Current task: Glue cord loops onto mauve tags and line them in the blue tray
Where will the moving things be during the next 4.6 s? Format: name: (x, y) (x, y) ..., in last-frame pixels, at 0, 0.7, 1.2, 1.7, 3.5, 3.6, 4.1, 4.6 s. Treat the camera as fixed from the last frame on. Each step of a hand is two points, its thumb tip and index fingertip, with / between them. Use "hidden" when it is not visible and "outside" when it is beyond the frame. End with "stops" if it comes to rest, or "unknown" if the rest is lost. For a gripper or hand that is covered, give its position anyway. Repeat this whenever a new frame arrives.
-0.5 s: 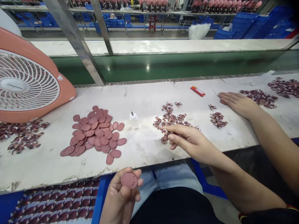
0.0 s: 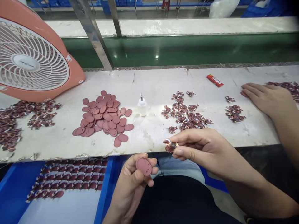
mauve oval tag: (144, 166) (147, 171) (150, 173) (150, 173) (145, 182) (145, 177) (149, 173) (149, 186)
small brown and white loop piece: (171, 147) (167, 173) (156, 170) (155, 171) (157, 197) (155, 187) (156, 181) (160, 202)
left hand: (144, 170)/(144, 158) (144, 177)/(149, 161) (145, 171)/(156, 174) (146, 171)/(155, 175) (145, 194)/(152, 174) (143, 185)/(152, 171) (148, 176)/(155, 168) (150, 201)/(154, 179)
right hand: (173, 151)/(167, 147) (174, 169)/(167, 169) (161, 175)/(158, 170) (159, 176)/(158, 174) (169, 189)/(157, 191) (167, 183)/(156, 186) (163, 178)/(158, 180) (168, 193)/(161, 195)

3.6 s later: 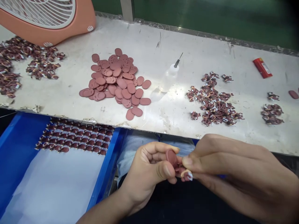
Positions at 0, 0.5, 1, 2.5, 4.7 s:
mauve oval tag: (172, 159) (173, 155) (178, 170) (152, 147) (53, 158)
small brown and white loop piece: (184, 172) (182, 165) (192, 191) (159, 151) (57, 155)
left hand: (174, 168)/(177, 153) (175, 159)/(177, 150) (184, 189)/(182, 163) (138, 144)/(162, 142) (62, 152)/(57, 152)
right hand: (195, 170)/(187, 173) (191, 164)/(188, 166) (199, 182)/(191, 183) (163, 155)/(155, 148) (167, 132)/(164, 131)

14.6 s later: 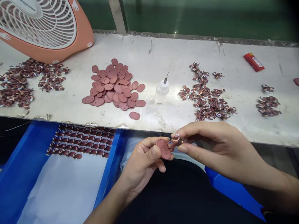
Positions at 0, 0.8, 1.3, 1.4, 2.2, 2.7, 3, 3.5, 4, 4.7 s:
mauve oval tag: (164, 149) (163, 148) (163, 146) (163, 146) (163, 157) (161, 151) (163, 156) (164, 156) (154, 150) (150, 151)
small brown and white loop piece: (175, 140) (170, 148) (168, 146) (168, 146) (176, 171) (169, 160) (173, 168) (173, 168) (158, 151) (155, 153)
left hand: (159, 146)/(168, 144) (162, 143)/(168, 146) (161, 141)/(166, 146) (161, 142)/(166, 147) (167, 164)/(170, 154) (161, 150)/(167, 149) (165, 160)/(169, 153) (164, 159)/(171, 153) (147, 145)/(159, 151) (148, 150)/(156, 150)
right hand: (179, 147)/(174, 142) (177, 148)/(168, 148) (176, 146)/(169, 147) (177, 146)/(169, 147) (195, 166)/(173, 166) (180, 157)/(173, 160) (187, 166)/(174, 166) (187, 171)/(169, 166) (169, 155)/(156, 148) (161, 155)/(152, 156)

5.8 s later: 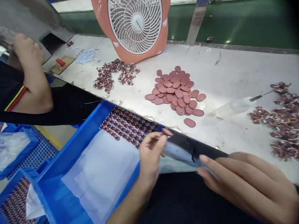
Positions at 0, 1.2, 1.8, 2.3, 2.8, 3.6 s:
clear glue bottle with needle tip: (235, 107) (235, 107) (235, 107) (235, 107) (235, 107) (275, 120)
mauve oval tag: (167, 132) (122, 136) hidden hidden hidden hidden
small brown and white loop piece: (162, 135) (124, 132) hidden hidden hidden hidden
mauve oval tag: (190, 123) (190, 123) (192, 132) (192, 128) (234, 158) (203, 152)
small brown and white loop piece: (210, 39) (210, 39) (262, 34) (264, 43) hidden hidden
left hand: (163, 136)/(160, 137) (129, 133)/(126, 130) (183, 134)/(198, 134) (196, 125)/(192, 126) (240, 161)/(226, 158) (200, 154)/(203, 146)
right hand: (205, 166)/(203, 164) (239, 128)/(245, 124) (251, 45)/(258, 37) (289, 19)/(262, 45) (243, 157)/(236, 158) (253, 116)/(244, 111)

